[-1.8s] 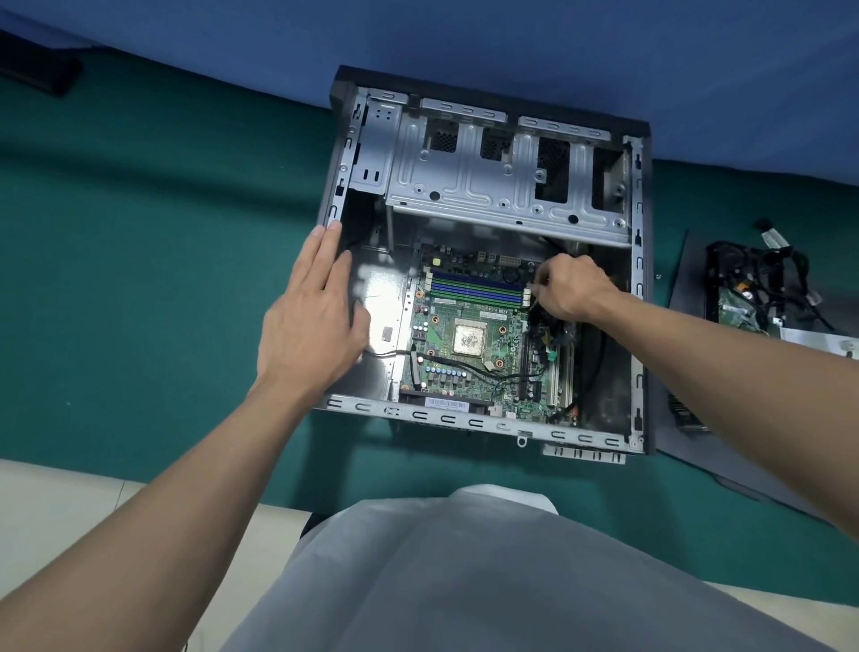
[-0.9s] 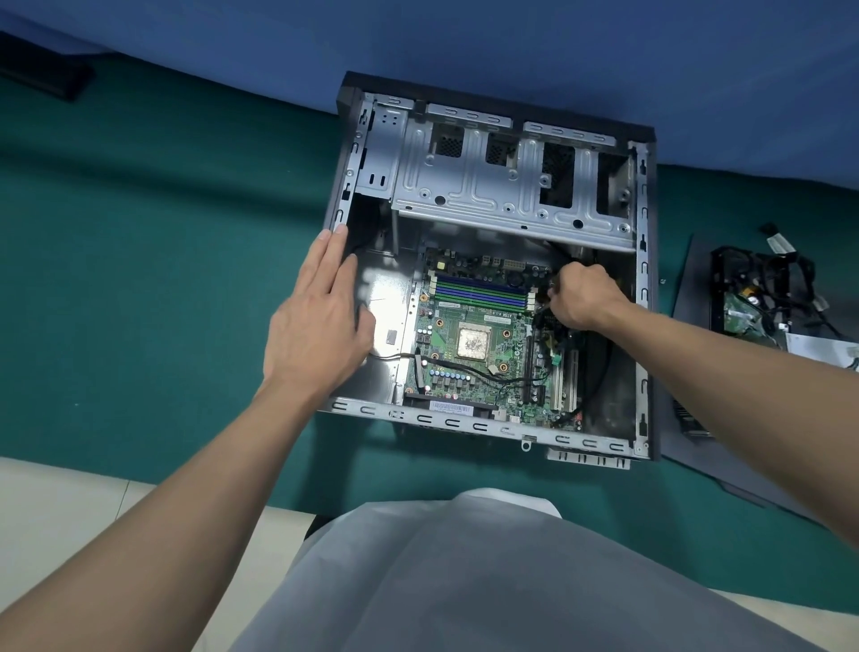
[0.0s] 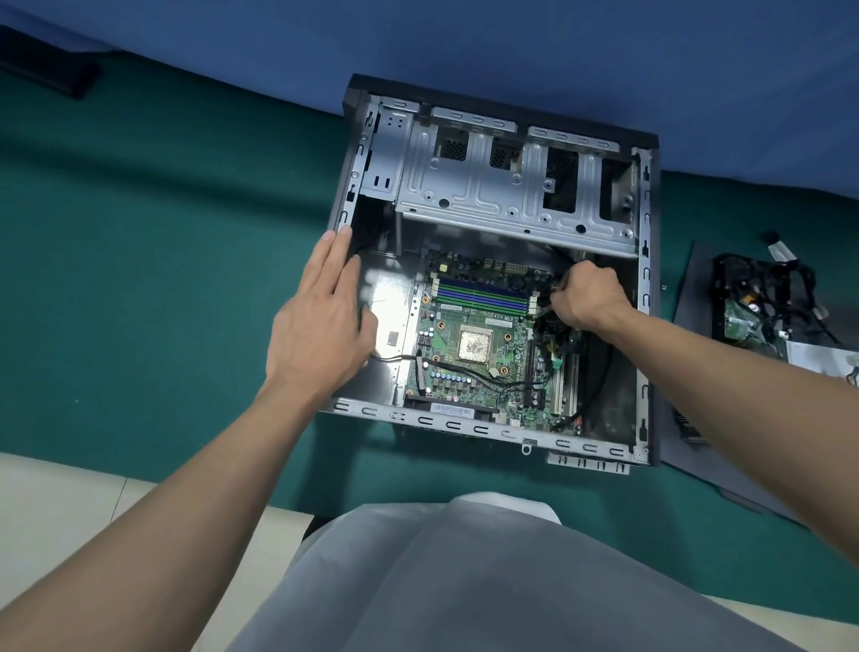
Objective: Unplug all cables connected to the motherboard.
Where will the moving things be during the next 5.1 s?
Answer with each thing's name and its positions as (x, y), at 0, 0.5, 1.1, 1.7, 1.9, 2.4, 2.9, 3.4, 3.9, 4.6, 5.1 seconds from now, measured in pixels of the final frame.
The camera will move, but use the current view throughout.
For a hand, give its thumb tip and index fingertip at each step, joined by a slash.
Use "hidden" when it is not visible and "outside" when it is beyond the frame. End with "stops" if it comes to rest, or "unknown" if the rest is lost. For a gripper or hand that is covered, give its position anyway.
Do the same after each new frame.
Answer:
small silver screwdriver: (544, 312) (548, 307) (637, 346) (716, 362) (687, 358) (640, 351) (655, 243) (480, 325) (421, 356) (418, 366) (415, 368)
left hand: (359, 303)/(351, 258) (390, 305)/(383, 262) (616, 329)/(619, 322) (701, 379)/(712, 352) (679, 384)/(677, 342) (542, 361)/(515, 341) (447, 348)/(415, 329) (380, 317)/(344, 258) (364, 321)/(335, 251) stops
right hand: (560, 294)/(566, 298) (563, 293)/(563, 304) (655, 345)/(641, 351) (707, 351)/(697, 345) (683, 359)/(679, 365) (639, 355)/(630, 359) (668, 259)/(651, 272) (467, 327)/(475, 325) (412, 367)/(413, 365) (410, 369)/(419, 373) (408, 373)/(417, 377)

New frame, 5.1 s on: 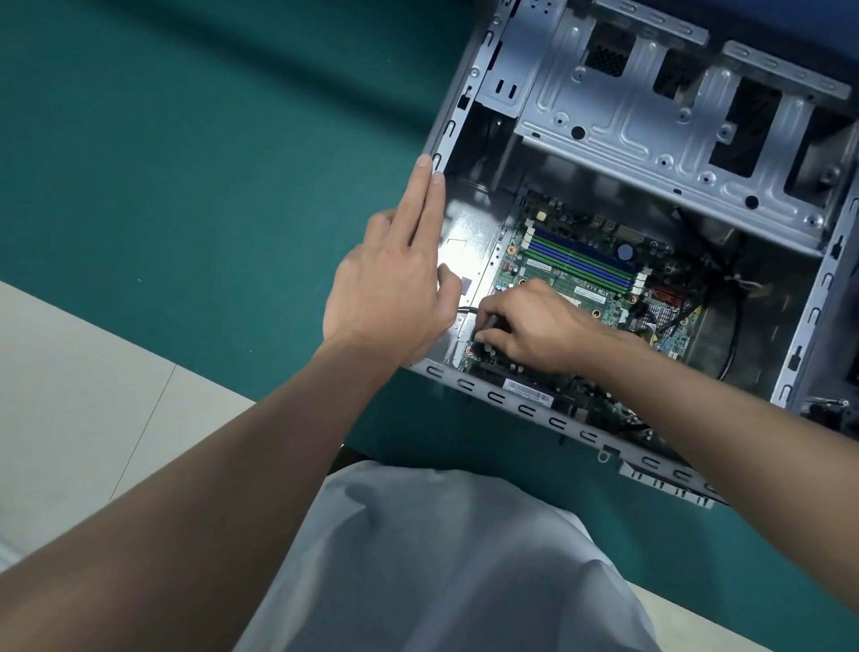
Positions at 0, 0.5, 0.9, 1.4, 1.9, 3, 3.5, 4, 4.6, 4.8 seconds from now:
right hand: (477, 331)/(486, 338) (470, 308)/(500, 341) (468, 323)/(505, 342) (485, 320)/(481, 331) (482, 317)/(483, 328) (464, 323)/(474, 319) (455, 309)/(477, 311) (472, 316)/(476, 322) (453, 317)/(482, 318) (481, 321)/(476, 317)

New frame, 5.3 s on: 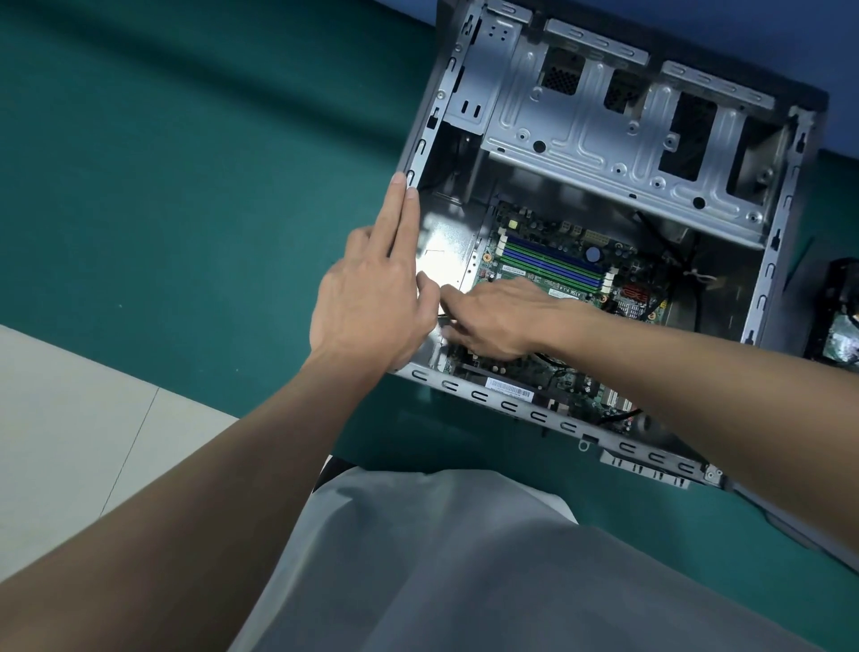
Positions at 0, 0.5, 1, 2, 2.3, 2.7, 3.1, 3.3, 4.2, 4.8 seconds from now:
small silver screwdriver: hidden hidden hidden (587, 273) (660, 292) (822, 342) (758, 359) (707, 362) (786, 329) hidden
black cable bundle with colored connectors: (698, 312) (698, 312) (698, 312) (698, 312) (698, 312) (698, 312) (698, 312) (742, 394) (700, 331) (725, 355)
black sleeved fan cable: hidden hidden hidden hidden hidden hidden (591, 352) (591, 352) (591, 272) (559, 289)
left hand: (428, 270)/(408, 185) (428, 270)/(408, 185) (426, 270)/(407, 185) (554, 294)/(536, 288) (626, 294)/(620, 254) (857, 390)/outside (679, 331)/(670, 311) (648, 407)/(633, 395) (598, 360)/(585, 331) (592, 357)/(531, 369)
right hand: (444, 324)/(461, 315) (453, 315)/(457, 314) (463, 304)/(465, 305) (593, 255)/(596, 246) (694, 307)/(665, 291) (829, 340)/(806, 313) (768, 371)/(747, 354) (714, 373)/(703, 359) (797, 347)/(799, 343) (677, 384)/(674, 385)

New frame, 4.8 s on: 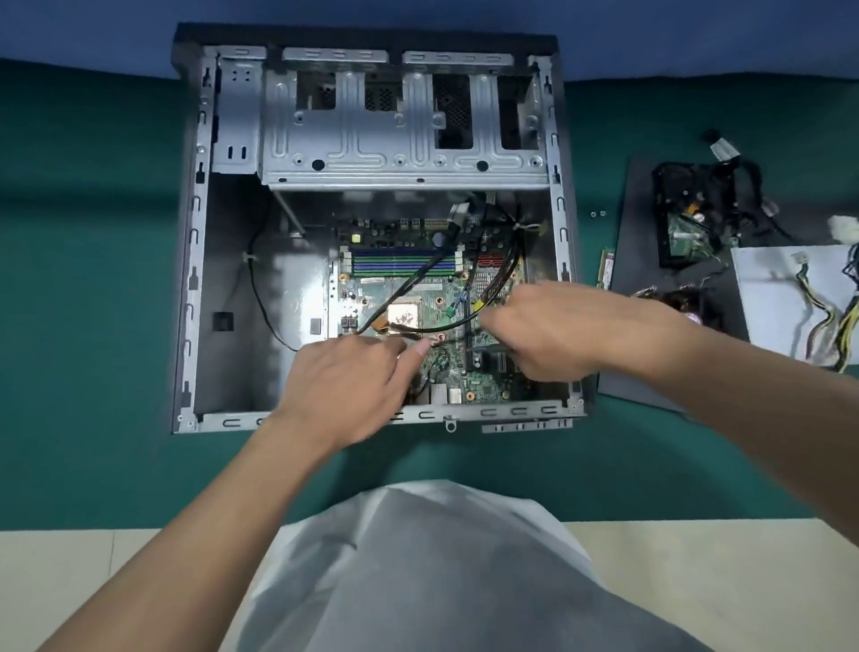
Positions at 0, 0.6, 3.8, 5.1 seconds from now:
black cable bundle with colored connectors: (483, 304) (476, 309) (496, 292) hidden
left hand: (424, 340)/(389, 371) (407, 343)/(390, 340) (509, 356)/(527, 352) unknown
right hand: (519, 335)/(515, 337) (525, 353)/(523, 353) (520, 377)/(511, 373) unknown

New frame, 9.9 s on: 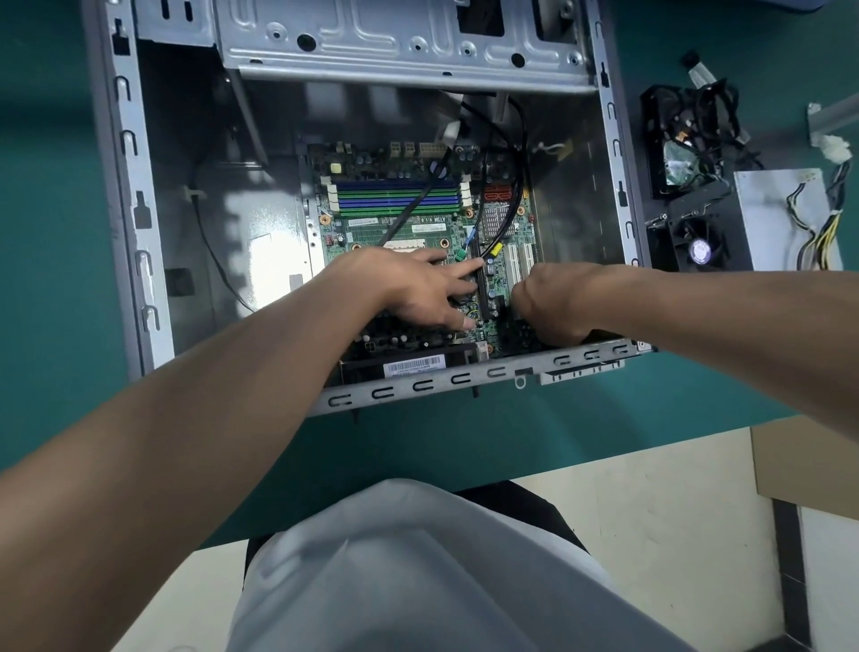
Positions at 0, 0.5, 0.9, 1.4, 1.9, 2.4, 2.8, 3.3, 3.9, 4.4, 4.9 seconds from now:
small silver screwdriver: hidden hidden hidden hidden hidden hidden hidden (528, 251) (576, 186) (571, 188) (681, 131)
black cable bundle with colored connectors: (503, 234) (503, 233) (503, 233) (503, 233) (502, 234) (503, 234) (504, 233) (506, 229) (508, 237) (489, 240) (566, 231)
left hand: (474, 319)/(478, 278) (472, 319)/(479, 278) (471, 319)/(478, 278) (472, 319)/(479, 278) (472, 318)/(479, 277) (472, 318)/(478, 277) (472, 318)/(479, 277) (482, 303)/(490, 268) (493, 331)/(499, 329) (476, 322)/(474, 325) (564, 208)/(577, 202)
right hand: (548, 316)/(529, 305) (551, 312)/(529, 304) (537, 327)/(530, 322) (524, 335)/(535, 330) (522, 328)/(531, 316) (534, 307)/(527, 300) (526, 294)/(519, 286) (548, 241)/(541, 244) (589, 185)/(588, 201) (592, 194)/(596, 212) (683, 146)/(655, 168)

